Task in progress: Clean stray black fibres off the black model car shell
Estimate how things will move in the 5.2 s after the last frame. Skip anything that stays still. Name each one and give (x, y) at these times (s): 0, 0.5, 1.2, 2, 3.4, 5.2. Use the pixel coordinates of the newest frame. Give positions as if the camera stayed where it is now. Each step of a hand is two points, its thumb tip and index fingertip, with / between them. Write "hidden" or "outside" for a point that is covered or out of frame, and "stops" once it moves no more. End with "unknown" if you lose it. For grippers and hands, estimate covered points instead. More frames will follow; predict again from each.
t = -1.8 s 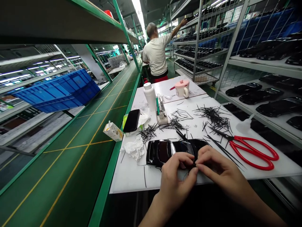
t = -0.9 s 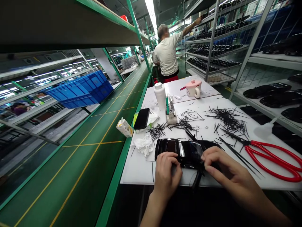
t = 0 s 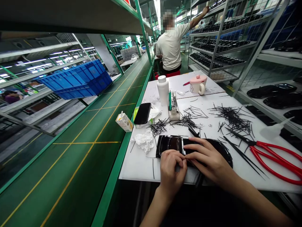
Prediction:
left hand: (182, 160)/(183, 168) (181, 159)/(182, 166) (184, 159)/(183, 160) (184, 159)/(183, 160) (193, 167)/(197, 165) (188, 157)/(183, 167)
right hand: (192, 158)/(184, 159) (196, 162)/(189, 163) unknown

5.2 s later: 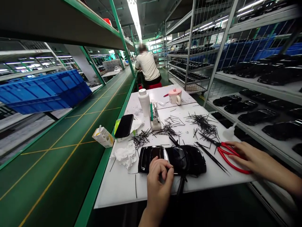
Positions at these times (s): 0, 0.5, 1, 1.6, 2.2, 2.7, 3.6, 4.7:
red-handled scissors: (228, 153) (223, 168) (216, 187) (213, 187) (214, 188) (234, 157) stops
translucent glue bottle: (229, 133) (229, 133) (229, 133) (229, 133) (229, 133) (229, 133) (206, 169) (186, 177)
left hand: (169, 169)/(165, 180) (171, 169)/(167, 180) (172, 170)/(167, 181) (172, 171)/(167, 182) (172, 172)/(167, 183) (162, 169)/(162, 181) (158, 173)/(158, 186) (157, 175)/(155, 188)

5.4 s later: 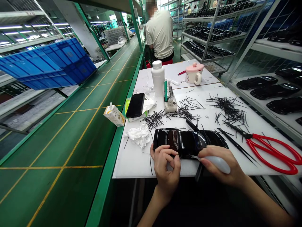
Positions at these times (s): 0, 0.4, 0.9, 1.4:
translucent glue bottle: (216, 164) (283, 146) (269, 116) (269, 117)
black tweezers: (235, 144) (235, 144) (235, 144) (243, 130)
right hand: (201, 158)/(199, 162) (256, 145)/(236, 139) (259, 118)/(263, 116) (242, 143)/(238, 137)

